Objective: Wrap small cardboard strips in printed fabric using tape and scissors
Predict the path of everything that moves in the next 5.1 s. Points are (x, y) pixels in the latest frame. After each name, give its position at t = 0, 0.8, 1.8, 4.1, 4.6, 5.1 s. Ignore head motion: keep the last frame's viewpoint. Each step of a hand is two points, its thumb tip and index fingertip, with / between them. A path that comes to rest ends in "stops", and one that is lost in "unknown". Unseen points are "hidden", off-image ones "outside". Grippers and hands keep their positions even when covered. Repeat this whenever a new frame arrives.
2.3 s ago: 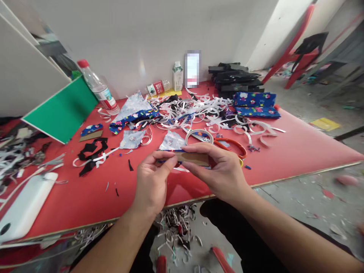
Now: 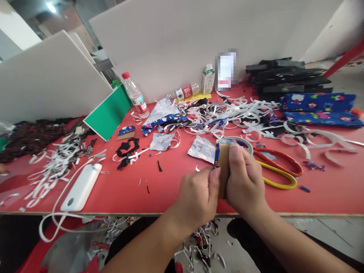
cardboard strip wrapped in blue printed fabric: (222, 168) (220, 162) (222, 164) (226, 179) (227, 173) (228, 168)
left hand: (219, 170)/(215, 189) (217, 153)/(208, 187) (223, 163)/(220, 189) (221, 165)/(213, 189) unknown
right hand: (237, 143)/(234, 170) (236, 132)/(233, 167) (231, 155)/(231, 184) (322, 115)/(336, 82) (340, 124)/(338, 113) (338, 129)/(337, 118)

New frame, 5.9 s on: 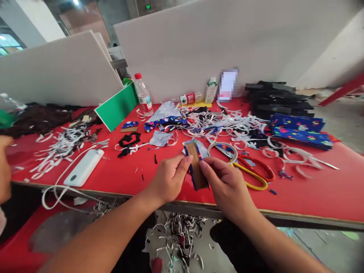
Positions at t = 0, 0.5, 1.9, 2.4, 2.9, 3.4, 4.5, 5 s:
cardboard strip wrapped in blue printed fabric: (196, 165) (191, 173) (199, 165) (209, 165) (203, 182) (214, 177) (218, 157) (196, 161)
silver-grey tassel: hidden hidden (111, 142) (129, 157) (144, 169) stops
left hand: (190, 157)/(185, 175) (120, 153)/(121, 155) (124, 139)/(110, 117) (162, 159)/(168, 150) (195, 160)/(190, 178) (207, 155)/(201, 179) unknown
right hand: (198, 163)/(196, 174) (194, 166)/(191, 165) (198, 167)/(198, 160) (205, 170)/(202, 158) (198, 173)/(194, 180) (215, 171)/(214, 185) (224, 170)/(227, 188) (199, 176)/(205, 191)

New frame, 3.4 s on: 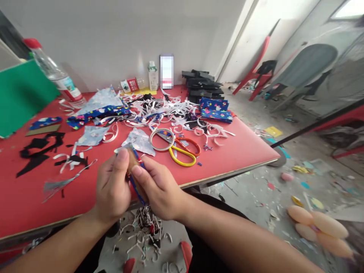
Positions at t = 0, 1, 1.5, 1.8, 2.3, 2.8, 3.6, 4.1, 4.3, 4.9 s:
cardboard strip wrapped in blue printed fabric: (135, 173) (132, 150) (114, 159) (103, 160) (121, 172) (125, 174) (130, 170) (145, 177) (143, 177) (137, 176)
thin roll of white tape: (162, 140) (162, 140) (162, 140) (162, 140) (164, 126) (150, 160) (152, 155) (156, 158) (157, 158) (153, 160)
right hand: (131, 167)/(139, 180) (141, 163)/(148, 180) (123, 175)/(137, 189) (172, 145)/(173, 143) (165, 139)/(164, 137) (149, 150)/(149, 154) (150, 154)/(150, 151) (145, 157)/(145, 161) (147, 156)/(148, 160) (145, 161)/(146, 149)

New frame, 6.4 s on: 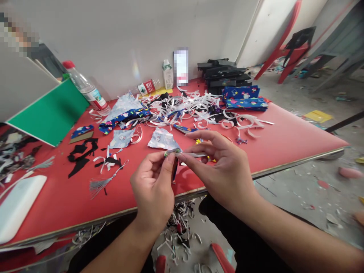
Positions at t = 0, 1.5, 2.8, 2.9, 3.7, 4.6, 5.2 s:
cardboard strip wrapped in blue printed fabric: (175, 167) (175, 179) (169, 156) (171, 160) (170, 167) (173, 168) (165, 166)
thin roll of white tape: (192, 157) hidden (189, 124) stops
left hand: (174, 152)/(172, 155) (176, 154)/(177, 159) (161, 150)/(165, 156) (164, 152)/(167, 159) (165, 156)/(171, 169) (169, 161)/(179, 171) (155, 147)/(161, 158)
right hand: (180, 154)/(186, 139) (182, 157)/(181, 161) (176, 150)/(173, 151) (173, 154)/(170, 153) (174, 166)/(168, 170) (178, 165)/(174, 169) (173, 182)/(171, 188)

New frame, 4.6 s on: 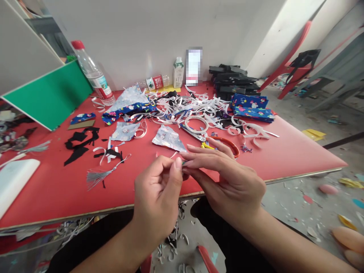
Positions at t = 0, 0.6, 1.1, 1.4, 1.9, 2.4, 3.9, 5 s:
cardboard strip wrapped in blue printed fabric: (184, 167) (174, 164) (187, 171) (189, 175) (199, 188) (198, 178) (185, 183) (180, 165)
left hand: (182, 159)/(190, 171) (166, 144)/(170, 155) (173, 150)/(183, 163) (177, 155)/(178, 167) (170, 175)/(180, 161) (161, 164)/(171, 145) (173, 153)/(172, 182) (160, 143)/(162, 172)
right hand: (189, 165)/(187, 169) (182, 182)/(179, 188) (176, 166)/(180, 183) (178, 167)/(180, 184) (187, 167)/(185, 190) (190, 176)/(193, 186) (177, 192)/(187, 199) (177, 168)/(182, 170)

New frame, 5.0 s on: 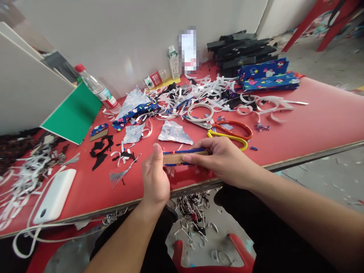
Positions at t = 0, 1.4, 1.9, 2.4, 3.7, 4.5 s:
cardboard strip wrapped in blue printed fabric: (181, 158) (191, 175) (182, 170) (145, 164) (168, 161) (171, 165)
thin roll of white tape: (200, 113) (200, 113) (200, 113) (200, 113) (200, 117) (183, 159)
left hand: (157, 140)/(166, 166) (183, 148)/(183, 153) (176, 147)/(182, 153) (140, 143)/(146, 149) (163, 146)/(160, 149) (171, 151)/(173, 148)
right hand: (177, 161)/(186, 162) (183, 156)/(182, 150) (182, 152)/(186, 139) (178, 137)/(179, 138) (194, 121)/(185, 122) (168, 146)/(172, 156)

